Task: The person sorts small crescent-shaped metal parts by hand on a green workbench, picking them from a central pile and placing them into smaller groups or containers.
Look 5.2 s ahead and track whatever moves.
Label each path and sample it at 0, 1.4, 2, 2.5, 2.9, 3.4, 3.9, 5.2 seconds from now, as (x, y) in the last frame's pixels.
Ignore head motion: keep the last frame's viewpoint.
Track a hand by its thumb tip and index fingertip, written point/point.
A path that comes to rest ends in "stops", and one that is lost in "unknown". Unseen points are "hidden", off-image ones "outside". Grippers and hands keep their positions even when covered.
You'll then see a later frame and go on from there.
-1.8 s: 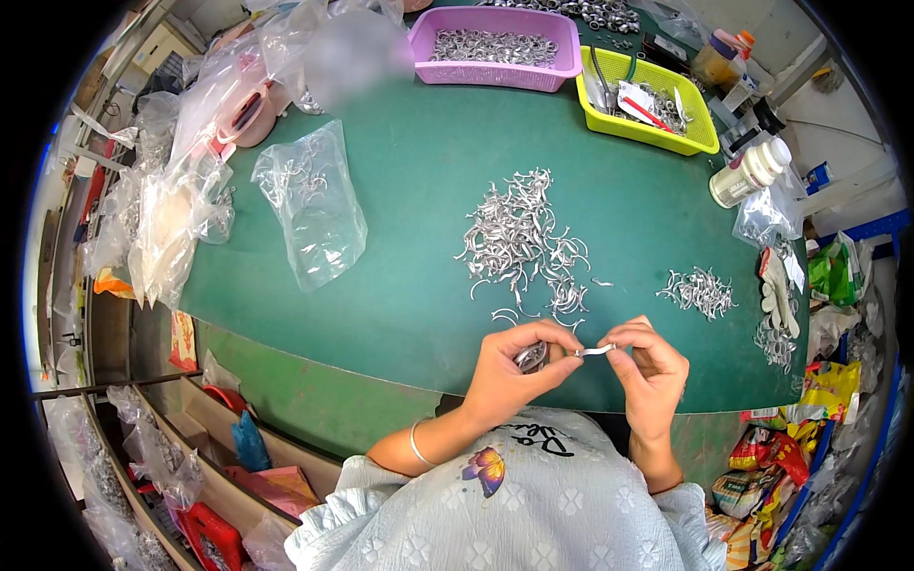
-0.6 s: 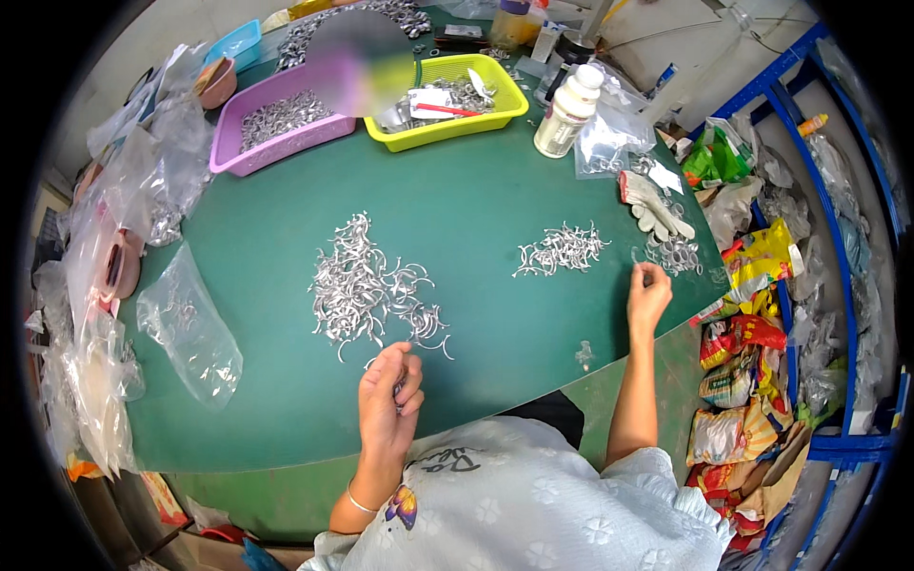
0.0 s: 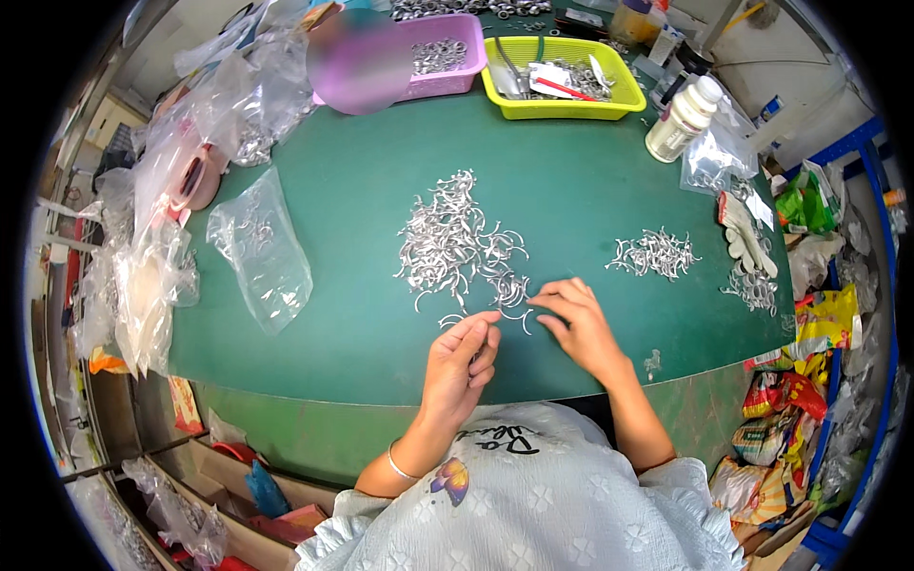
bunch of curved metal parts: hidden (482, 364) (474, 375) (475, 370) (474, 337) (474, 351) (468, 366) (473, 370)
curved silver metal part: (524, 321) (545, 354) (500, 359) hidden hidden hidden hidden hidden
curved silver metal part: hidden hidden hidden (533, 298) (526, 313) (529, 339) (534, 353) (533, 375)
left hand: (479, 324)/(496, 315) (525, 362)/(524, 355) (481, 339)/(478, 361) (483, 344)/(486, 354) (502, 322)/(513, 312) (507, 343)/(511, 334) (512, 363)/(512, 353) (516, 372)/(521, 363)
right hand: (547, 318)/(544, 302) (556, 360)/(552, 349) (544, 328)/(545, 321) (548, 304)/(550, 299) (548, 321)/(546, 315) (547, 347)/(547, 328) (550, 353)/(555, 327) (539, 398)/(543, 383)

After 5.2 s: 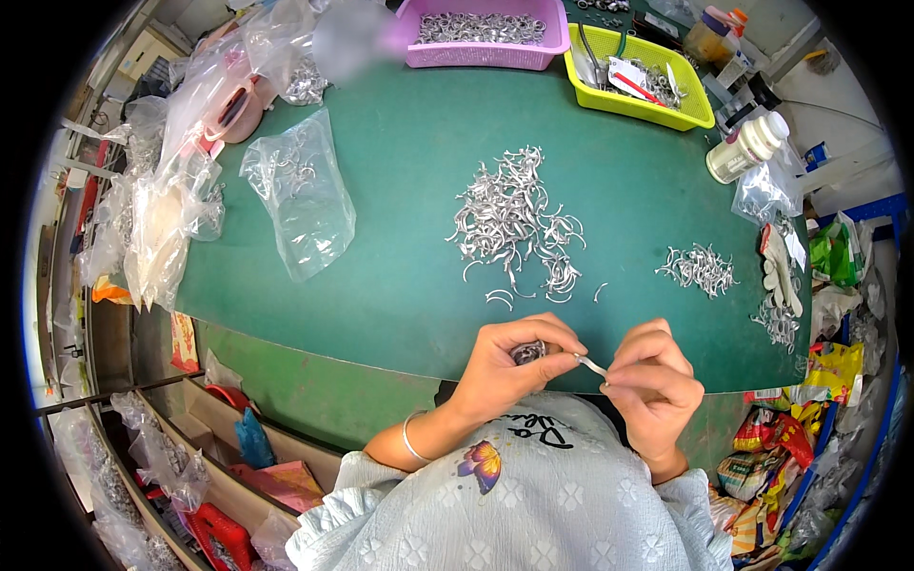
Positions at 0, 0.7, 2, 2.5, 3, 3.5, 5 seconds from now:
bunch of curved metal parts: (528, 351) (549, 363) (549, 358) (527, 339) (540, 327) (537, 347) hidden
curved silver metal part: (598, 290) (598, 290) (598, 290) (599, 290) (593, 316) (603, 339) hidden
left hand: (572, 360)/(579, 351) (579, 373)/(592, 372) (592, 361)/(595, 356) (535, 293)/(537, 321) (572, 321)/(579, 315) (580, 348)/(586, 334) (511, 274)/(523, 265)
right hand: (593, 390)/(605, 375) (584, 395)/(601, 383) (617, 353)/(620, 353) (599, 300)/(613, 295) (610, 317)/(613, 312) (608, 339)/(615, 331) (523, 167)/(518, 141)

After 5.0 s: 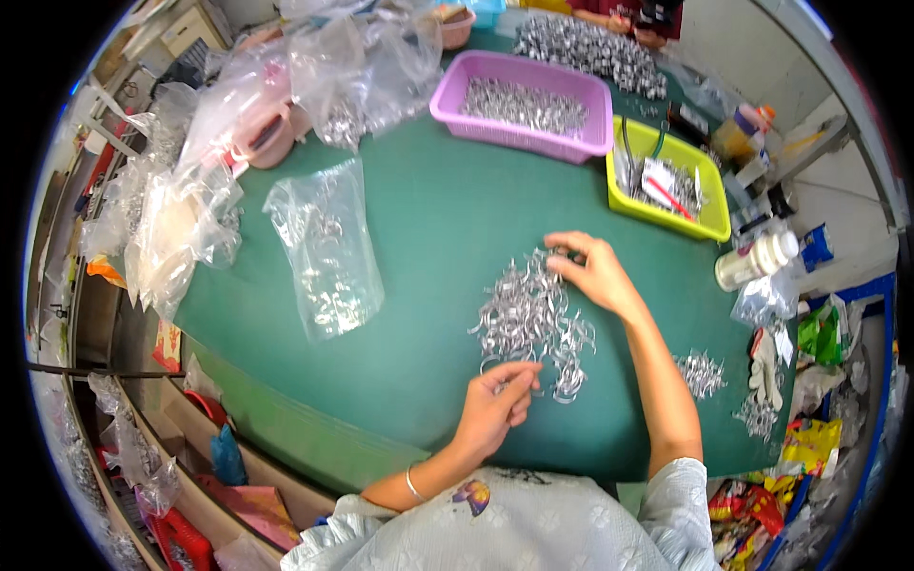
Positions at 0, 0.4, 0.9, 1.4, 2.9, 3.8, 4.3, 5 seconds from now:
bunch of curved metal parts: hidden hidden (513, 411) (521, 413) (541, 429) (544, 421) (546, 417) (534, 445)
curved silver metal part: hidden hidden hidden (604, 331) (588, 428) hidden hidden hidden
curved silver metal part: hidden hidden hidden hidden (599, 359) (598, 340) (593, 413) (594, 437)
left hand: (528, 375)/(539, 367) (526, 381)/(542, 377) (542, 396)/(554, 390) (553, 404)/(561, 394) (572, 425)/(593, 415) (543, 390)/(555, 379) (581, 416)/(589, 400) (576, 444)/(583, 432)
right hand: (551, 268)/(550, 239) (563, 375)/(564, 352) (606, 365)/(605, 363) (597, 328)/(598, 324) (599, 437)/(610, 427) (607, 345)/(610, 336) (597, 416)/(597, 408) (604, 432)/(598, 422)

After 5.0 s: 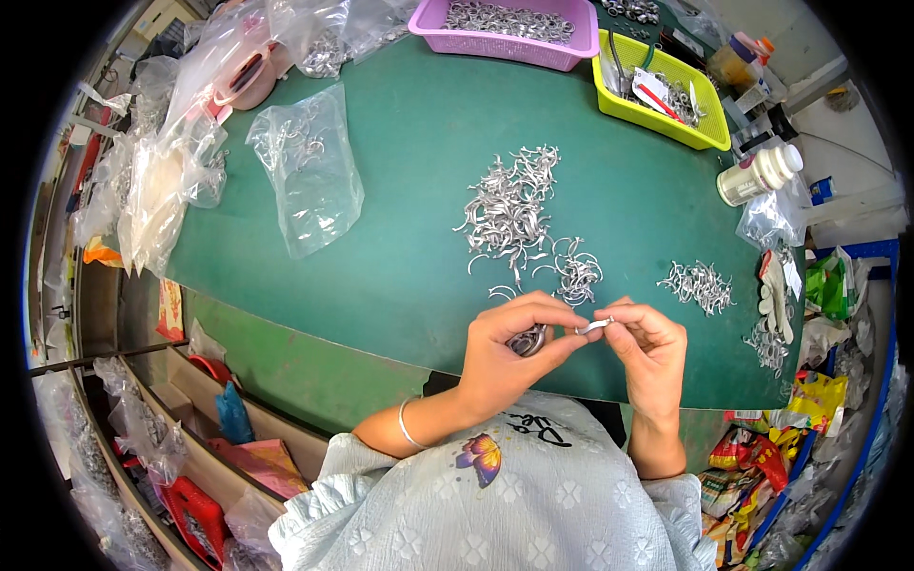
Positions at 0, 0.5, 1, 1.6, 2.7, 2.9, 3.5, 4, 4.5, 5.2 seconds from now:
bunch of curved metal parts: (526, 340) (529, 339) (524, 332) (522, 314) (522, 339) (482, 299) (487, 304) (505, 333) (502, 358) (503, 379)
curved silver metal part: hidden hidden hidden (581, 293) (593, 323) (678, 281) hidden hidden hidden hidden
curved silver metal part: hidden hidden hidden hidden hidden hidden (568, 242) (574, 317) (583, 342) (588, 355)
left hand: (574, 339)/(581, 323) (574, 338)/(576, 330) (536, 288)/(534, 314) (564, 315)/(566, 287) (565, 335)/(571, 314) (517, 287)/(525, 278) (520, 291)/(529, 278) (551, 326)/(556, 311) (558, 350)/(555, 339) (562, 366)/(563, 358)
right hand: (605, 327)/(597, 313) (600, 334)/(590, 325) (601, 254)/(602, 241) (594, 300)/(592, 290) (606, 323)/(602, 310) (675, 287)/(680, 279) (578, 249)/(580, 243) (581, 331)/(580, 310) (589, 359)/(596, 337) (590, 374)/(605, 356)

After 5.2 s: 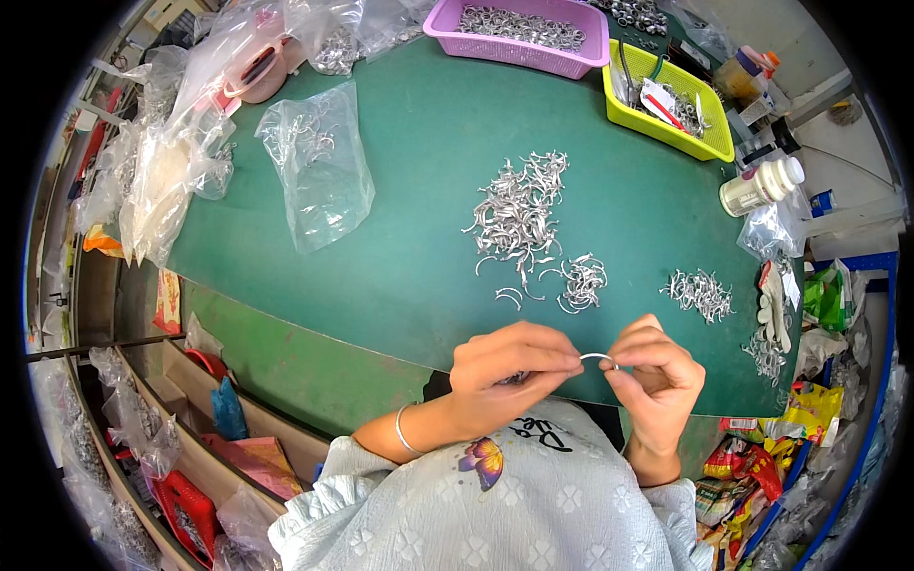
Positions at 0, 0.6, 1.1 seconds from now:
left hand: (571, 366)/(573, 358) (572, 375)/(576, 364) (582, 388)/(583, 375)

